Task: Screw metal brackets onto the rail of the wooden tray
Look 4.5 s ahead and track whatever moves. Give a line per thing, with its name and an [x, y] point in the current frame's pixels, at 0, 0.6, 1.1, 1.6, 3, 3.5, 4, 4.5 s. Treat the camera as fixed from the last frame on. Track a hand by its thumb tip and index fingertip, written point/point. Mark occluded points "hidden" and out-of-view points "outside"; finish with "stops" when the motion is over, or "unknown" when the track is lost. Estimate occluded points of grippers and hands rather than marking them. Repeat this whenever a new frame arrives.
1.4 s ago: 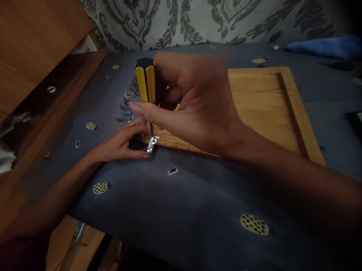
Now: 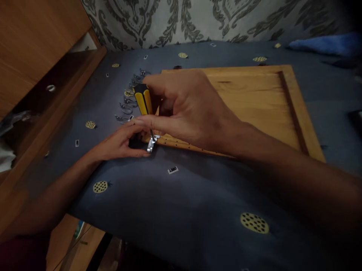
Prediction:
yellow and black screwdriver: [147, 110] [145, 115] [147, 109] [160, 77] [208, 163] [212, 157] [218, 136] [220, 132]
left hand: [150, 154]/[151, 134] [153, 153]/[151, 140] [153, 153]/[150, 138] [153, 155]/[156, 135] [126, 117]/[128, 125] [115, 109]/[116, 114] [107, 108]/[110, 108] [111, 111]/[115, 113]
right hand: [131, 118]/[156, 118] [130, 123]/[160, 120] [132, 113]/[151, 115] [141, 82]/[154, 88] [221, 162]/[217, 156] [234, 160]/[225, 149] [234, 145]/[227, 132] [242, 141]/[233, 133]

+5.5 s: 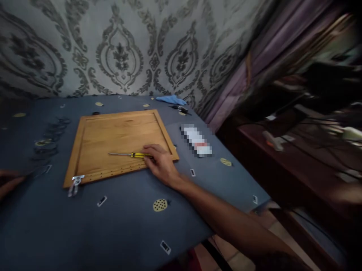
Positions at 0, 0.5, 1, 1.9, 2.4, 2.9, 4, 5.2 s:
silver metal hook bracket: [38, 172] [38, 172] [41, 169] [97, 192] [110, 210] [107, 216] [87, 180] [91, 182]
right hand: [142, 157]/[137, 155] [144, 156]/[138, 155] [141, 159]/[138, 158] [101, 208]/[97, 190] [102, 229]/[111, 215] [107, 223]/[108, 219] [73, 193]/[86, 203] [98, 185]/[92, 180]

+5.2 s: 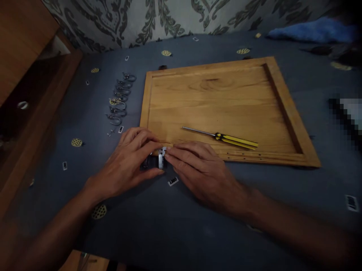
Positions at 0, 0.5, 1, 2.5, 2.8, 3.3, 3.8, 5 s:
left hand: [165, 170]/[166, 149] [164, 174]/[159, 143] [167, 170]/[162, 150] stops

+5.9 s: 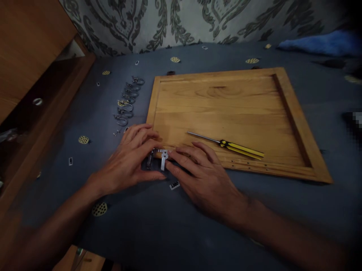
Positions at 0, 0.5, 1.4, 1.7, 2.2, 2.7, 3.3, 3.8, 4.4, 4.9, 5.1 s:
left hand: [167, 176]/[165, 150] [166, 172]/[164, 152] [167, 171]/[166, 152] [168, 173]/[167, 153] [167, 172]/[168, 151] [165, 176]/[163, 146] [106, 129]/[116, 130] [107, 131]/[112, 133] [116, 138]/[114, 138] [114, 139]/[118, 138] [115, 139]/[118, 139]

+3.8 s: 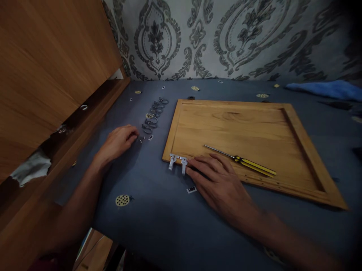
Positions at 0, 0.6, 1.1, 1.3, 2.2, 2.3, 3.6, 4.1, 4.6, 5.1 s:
small metal screw: hidden hidden hidden hidden [141, 143] [140, 144] [187, 158] stops
left hand: [136, 136]/[138, 138] [142, 142]/[139, 142] [141, 143]/[142, 144] [142, 144]/[142, 144] [142, 143]/[139, 146] [141, 144]/[137, 147] [188, 156]/[182, 159] [191, 158]/[187, 160] [191, 180]/[188, 159] [189, 179]/[186, 163]

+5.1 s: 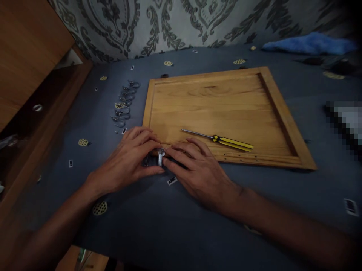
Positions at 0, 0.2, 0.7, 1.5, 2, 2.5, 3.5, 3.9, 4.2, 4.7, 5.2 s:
yellow and black screwdriver: [216, 139] [216, 139] [216, 139] [218, 132] [188, 136] [180, 137] [170, 133] [148, 130] [156, 126] [174, 131] [172, 129]
right hand: [171, 165]/[163, 161] [170, 166]/[163, 161] [170, 165]/[161, 160] [232, 138]/[238, 136] [210, 104]/[206, 118] [185, 115]/[194, 126] [156, 138]/[166, 129] [119, 136]/[155, 127] [128, 130]/[167, 124] [154, 129]/[184, 129] [154, 126]/[174, 128]

